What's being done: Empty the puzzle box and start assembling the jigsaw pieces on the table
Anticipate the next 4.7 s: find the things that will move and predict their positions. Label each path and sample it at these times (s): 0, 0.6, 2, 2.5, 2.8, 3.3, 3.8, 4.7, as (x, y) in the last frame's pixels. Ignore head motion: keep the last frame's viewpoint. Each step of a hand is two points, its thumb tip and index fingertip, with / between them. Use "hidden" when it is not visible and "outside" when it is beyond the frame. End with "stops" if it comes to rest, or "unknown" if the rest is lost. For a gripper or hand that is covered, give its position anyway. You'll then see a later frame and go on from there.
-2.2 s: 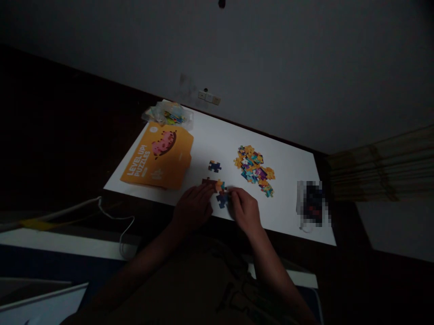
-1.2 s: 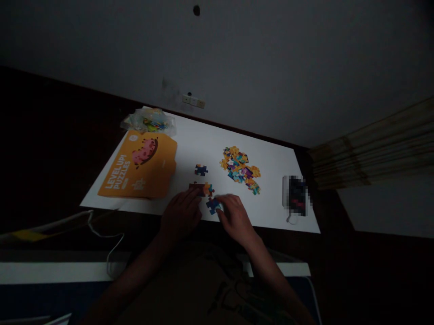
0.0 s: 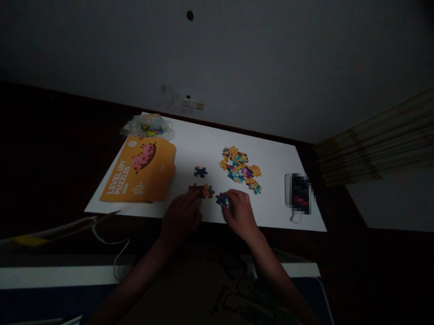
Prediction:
teal and orange jigsaw piece: hidden (243, 163) (222, 184) (205, 204) (205, 207) (206, 207) (204, 206) (205, 203)
left hand: (196, 209)/(204, 202) (195, 208)/(204, 202) (193, 208)/(198, 192) (194, 209)/(201, 198) (194, 209)/(203, 198) stops
right hand: (224, 206)/(220, 194) (246, 165)/(243, 159) (229, 179)/(229, 179) (211, 200)/(209, 201) (209, 210)/(206, 199) (209, 210)/(206, 198) (207, 210)/(204, 193) (207, 206)/(205, 197)

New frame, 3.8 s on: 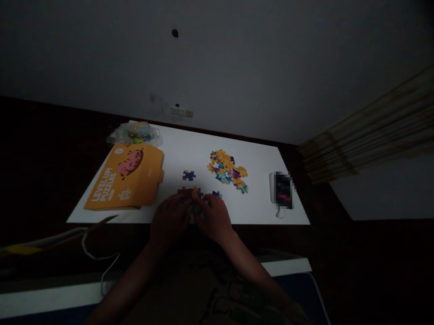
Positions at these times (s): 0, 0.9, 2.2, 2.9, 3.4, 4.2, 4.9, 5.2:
left hand: (183, 211)/(193, 200) (184, 212)/(195, 202) (183, 212)/(194, 203) (183, 210)/(192, 202) (182, 210)/(192, 202) (185, 210)/(194, 201) (199, 204)/(207, 197) (200, 203)/(207, 197)
right hand: (197, 212)/(194, 196) (197, 208)/(194, 200) (242, 192)/(236, 181) (234, 191)/(233, 187) (236, 188)/(234, 188) (237, 187)/(235, 188) (236, 189)/(234, 182) (235, 189)/(234, 182)

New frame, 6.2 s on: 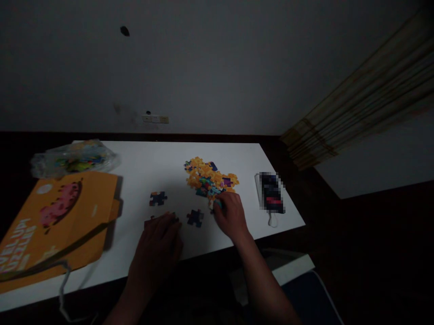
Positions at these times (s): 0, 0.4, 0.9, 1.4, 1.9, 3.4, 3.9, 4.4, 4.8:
turquoise jigsaw piece: hidden hidden (207, 168) (219, 163) (230, 158) (225, 158) (228, 161) stops
teal and pink jigsaw piece: hidden hidden hidden hidden hidden hidden hidden (225, 156) (216, 158)
right hand: (217, 203)/(214, 199) (218, 190)/(213, 185) (203, 172)/(201, 163) unknown

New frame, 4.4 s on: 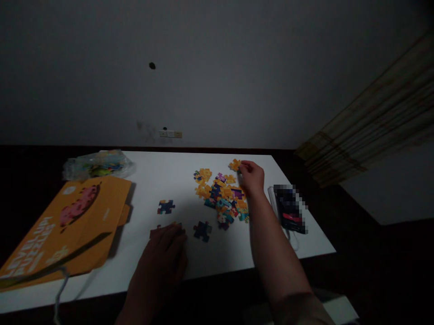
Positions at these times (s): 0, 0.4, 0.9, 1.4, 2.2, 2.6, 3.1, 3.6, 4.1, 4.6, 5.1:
teal and pink jigsaw piece: (235, 165) (226, 168) stops
navy and teal jigsaw piece: hidden hidden hidden (218, 185) (234, 176) stops
multicoloured jigsaw piece: hidden hidden hidden hidden hidden (198, 176) (198, 176) (197, 176) (187, 172) hidden hidden
left hand: (178, 246)/(189, 238) (179, 246)/(189, 238) (179, 247)/(189, 238) (178, 247)/(189, 238) (179, 247)/(189, 238) (178, 247)/(190, 238) (198, 217)/(203, 208) (196, 179)/(199, 175) (184, 178)/(190, 172) (199, 183)/(198, 174) (195, 181)/(195, 175)
right hand: (240, 167)/(238, 164) (233, 180)/(230, 173) (238, 177)/(231, 177) (216, 189)/(220, 186) (238, 174)/(235, 172) (252, 169)/(244, 165) (212, 181)/(205, 172) (211, 176)/(211, 178) (210, 165)/(212, 165) (208, 180)/(206, 177) (215, 168)/(212, 167)

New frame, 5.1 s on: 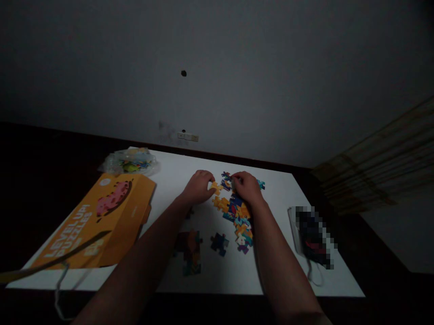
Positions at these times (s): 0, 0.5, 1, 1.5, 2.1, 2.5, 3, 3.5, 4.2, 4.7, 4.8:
dark blue jigsaw piece: hidden hidden hidden (237, 177) (194, 212) (181, 222) (177, 224) (177, 225) (186, 223) stops
blue and orange jigsaw piece: (226, 175) (224, 180) (222, 185) stops
left hand: (214, 188)/(214, 183) (205, 184)/(210, 187) (209, 171)/(216, 174) (187, 237)/(199, 242) (182, 261)/(199, 248) (184, 266)/(200, 251) (183, 264)/(196, 252) stops
right hand: (234, 179)/(231, 177) (234, 183)/(227, 174) (229, 185)/(227, 172) (238, 178)/(238, 176) (192, 213)/(187, 203) (187, 218)/(178, 212) (182, 222)/(174, 216) (182, 223)/(173, 221) (192, 220)/(184, 218) (196, 220)/(188, 218) (195, 220)/(188, 218)

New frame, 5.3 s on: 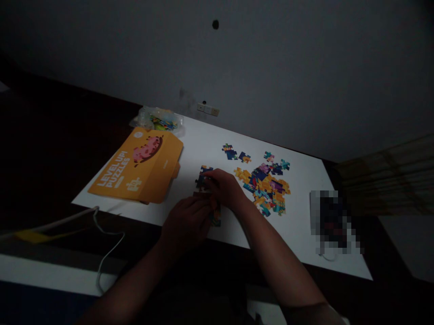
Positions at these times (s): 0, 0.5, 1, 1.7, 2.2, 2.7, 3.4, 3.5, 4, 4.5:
blue jigsaw piece with orange corner: (206, 170) (206, 170) (206, 170) (206, 170) (206, 170) (206, 170) (202, 170) (209, 172) (215, 187) (214, 186)
left hand: (204, 215)/(216, 209) (204, 214)/(216, 209) (199, 220)/(208, 220) (196, 228)/(201, 232) (201, 212)/(210, 207) (205, 211)/(212, 209) stops
right hand: (206, 181)/(198, 177) (204, 181)/(198, 178) (207, 178)/(202, 178) (225, 166)/(219, 166) (225, 169)/(217, 167) (216, 178)/(212, 178) (209, 182)/(199, 173) (213, 180)/(205, 174) (221, 186)/(212, 182) (217, 185)/(211, 179)

